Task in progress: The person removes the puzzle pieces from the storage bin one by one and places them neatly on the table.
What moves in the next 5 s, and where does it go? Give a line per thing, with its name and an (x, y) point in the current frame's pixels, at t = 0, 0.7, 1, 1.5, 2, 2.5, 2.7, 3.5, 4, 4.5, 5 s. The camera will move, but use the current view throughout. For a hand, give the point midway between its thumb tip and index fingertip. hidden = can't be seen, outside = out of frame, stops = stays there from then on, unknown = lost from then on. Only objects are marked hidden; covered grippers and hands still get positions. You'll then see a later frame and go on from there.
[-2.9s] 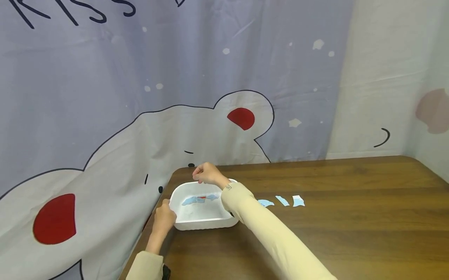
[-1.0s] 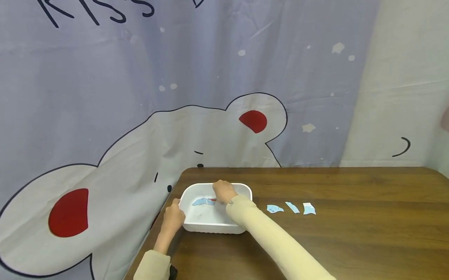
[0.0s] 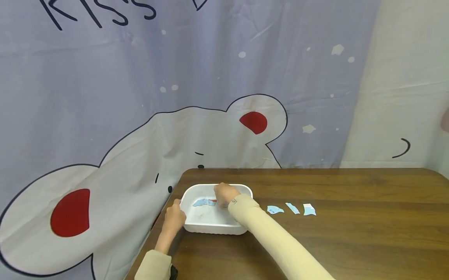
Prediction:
small light blue puzzle piece: hidden (215, 198) (218, 195) (227, 184) (249, 180) (268, 182) (278, 184) (316, 196) (322, 206) stops
right hand: (221, 201) (213, 196) (215, 191) (227, 184) (247, 182) (266, 183) (275, 184) (312, 197) (319, 207) stops

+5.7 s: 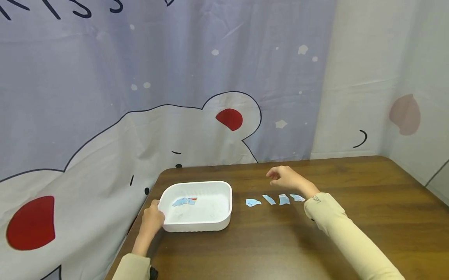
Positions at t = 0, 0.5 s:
right hand: (266, 179) (227, 175)

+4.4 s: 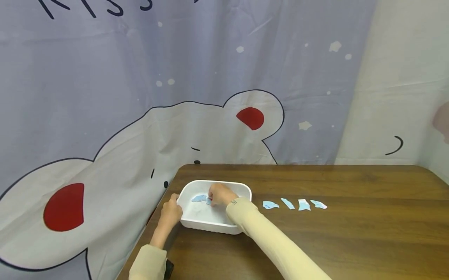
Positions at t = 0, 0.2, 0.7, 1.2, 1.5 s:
blue puzzle piece with red stripe: (209, 201) (208, 202) (204, 200) (201, 194) (200, 188)
right hand: (210, 202) (208, 203) (205, 201) (200, 195) (199, 188)

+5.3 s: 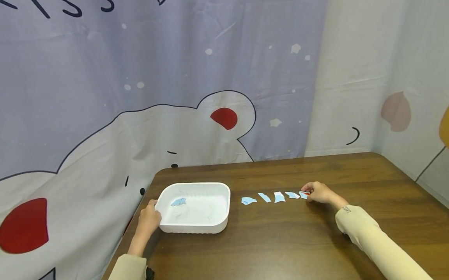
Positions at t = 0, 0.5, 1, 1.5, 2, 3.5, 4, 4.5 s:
right hand: (302, 196) (297, 190) (279, 177) (247, 168) (210, 171) (178, 192) (180, 197) (180, 200)

